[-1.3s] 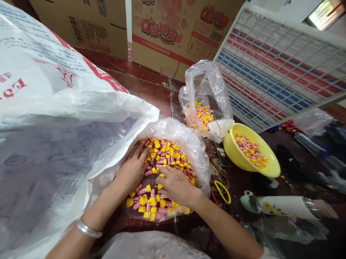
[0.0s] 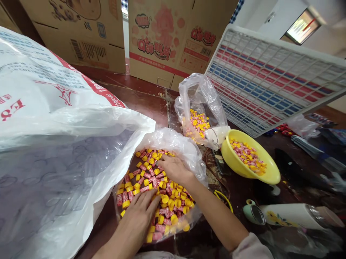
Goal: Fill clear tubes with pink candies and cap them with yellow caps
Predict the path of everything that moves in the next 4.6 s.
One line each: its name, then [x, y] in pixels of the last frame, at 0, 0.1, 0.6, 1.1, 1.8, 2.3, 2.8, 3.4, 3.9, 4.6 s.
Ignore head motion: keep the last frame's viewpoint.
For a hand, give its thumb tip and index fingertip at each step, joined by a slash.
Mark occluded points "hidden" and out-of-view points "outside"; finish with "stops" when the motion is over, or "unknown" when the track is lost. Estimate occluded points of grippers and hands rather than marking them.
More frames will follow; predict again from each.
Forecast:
clear plastic bag of candies: [161, 186] [161, 186] [161, 186] [161, 186] [161, 186] [161, 186] [161, 186] [163, 183] [181, 168] [159, 183]
left hand: [149, 208]/[160, 197] [146, 203]/[158, 192] [147, 176]/[152, 170] [138, 167]/[144, 162] [135, 164]/[141, 160] [154, 155]/[163, 145] [116, 174]/[127, 173] [123, 170]/[127, 173] [152, 159]/[160, 145] [146, 134]/[151, 135]
right hand: [165, 166]/[160, 167] [163, 166]/[160, 167] [171, 151]/[166, 148] [149, 155]/[154, 156] unknown

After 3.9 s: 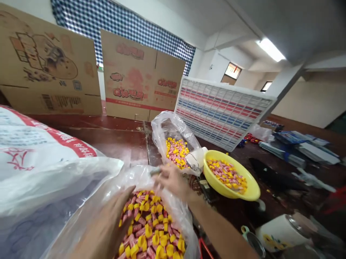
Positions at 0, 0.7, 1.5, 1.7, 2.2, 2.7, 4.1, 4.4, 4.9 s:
clear plastic bag of candies: [151, 219] [138, 242] [138, 248] [139, 247] [136, 251] [134, 252] [136, 250] stops
handful of pink candies: hidden hidden hidden hidden hidden hidden hidden [137, 202] [145, 212]
left hand: [127, 210]/[136, 189] [121, 179]/[128, 178] [122, 176]/[126, 178] [121, 177]/[126, 177] [122, 177]/[124, 181] [123, 176]/[123, 180] [110, 216]/[118, 217] [124, 214]/[124, 209] [134, 208]/[142, 201]
right hand: [151, 174]/[151, 175] [153, 197]/[144, 193] [152, 181]/[148, 182] [132, 204]/[133, 197] [166, 155]/[171, 157] unknown

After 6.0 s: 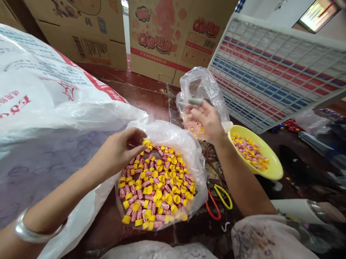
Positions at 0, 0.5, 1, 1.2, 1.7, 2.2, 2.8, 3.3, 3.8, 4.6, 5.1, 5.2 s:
clear tube: hidden hidden hidden hidden [99, 220] [109, 231] [84, 231] [63, 231] [98, 231] hidden hidden hidden
pink candy with yellow cap: hidden hidden hidden hidden [110, 213] [110, 212] [61, 222] [61, 221] [99, 221] hidden hidden hidden
clear tube: hidden hidden hidden hidden hidden hidden hidden [99, 205] [122, 217] hidden hidden hidden
pink candy with yellow cap: hidden hidden hidden hidden hidden hidden hidden [133, 191] [127, 206] hidden hidden hidden
left hand: [148, 145]/[145, 141] [154, 147]/[151, 149] [22, 207]/[29, 200] [27, 215]/[57, 202] [104, 229]/[111, 218] [119, 216]/[127, 209] [42, 221]/[63, 222] [97, 208]/[102, 196] [123, 217]/[132, 203] unknown
right hand: [191, 111]/[191, 104] [193, 113]/[190, 110] [156, 196]/[154, 192] [155, 198]/[155, 199] [122, 213]/[116, 207] [103, 251]/[102, 210] [153, 194]/[149, 195] [141, 190]/[142, 181] [122, 216]/[123, 198] [149, 197]/[150, 202] [135, 203]/[140, 203] [138, 195]/[144, 195]

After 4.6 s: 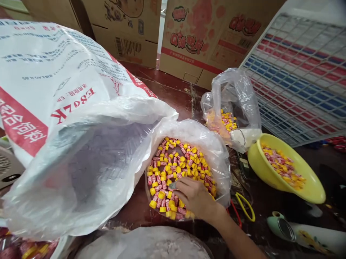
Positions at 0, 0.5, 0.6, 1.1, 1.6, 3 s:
clear tube: hidden hidden hidden [146, 199] [155, 204] [123, 185]
pink candy with yellow cap: hidden hidden [163, 187] [156, 190] [159, 196] [129, 182]
right hand: [174, 189]/[175, 194] [162, 191]/[167, 192] [166, 185]/[172, 186] [163, 187]/[163, 180] [166, 193]/[164, 187] [185, 177]/[189, 181]

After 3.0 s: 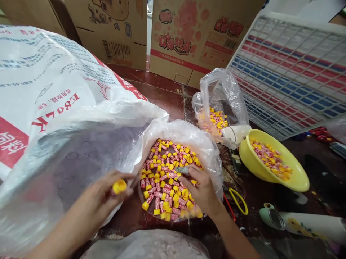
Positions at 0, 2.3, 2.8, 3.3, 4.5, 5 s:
clear tube: [114, 191] hidden [115, 244] [105, 238] hidden hidden
pink candy with yellow cap: [119, 187] hidden [120, 239] [104, 230] hidden hidden
clear tube: [134, 181] hidden [129, 232] [118, 224] hidden hidden
pink candy with yellow cap: [174, 176] hidden [133, 226] [116, 216] hidden hidden
clear tube: hidden hidden [156, 214] [131, 226] hidden hidden
pink candy with yellow cap: hidden [162, 188] [154, 202] [129, 211] hidden hidden
right hand: [178, 178]/[182, 181] [164, 180]/[161, 180] [141, 253]/[155, 196] outside/[125, 205] [180, 177]/[181, 181] [164, 186]/[161, 187]

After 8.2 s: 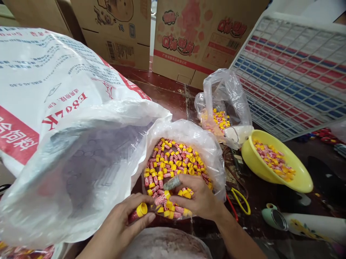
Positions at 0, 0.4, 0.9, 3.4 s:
clear tube: [134, 215] [140, 206] hidden hidden
pink candy with yellow cap: [141, 210] [144, 199] [108, 171] hidden
pink candy with yellow cap: [163, 197] [156, 191] [112, 165] hidden
left hand: [158, 212]/[158, 207] [158, 199]/[159, 202] [109, 173]/[108, 173] [91, 199]/[96, 194]
right hand: [168, 197]/[169, 191] [146, 215]/[152, 185] [177, 188]/[179, 189] [171, 193]/[165, 195]

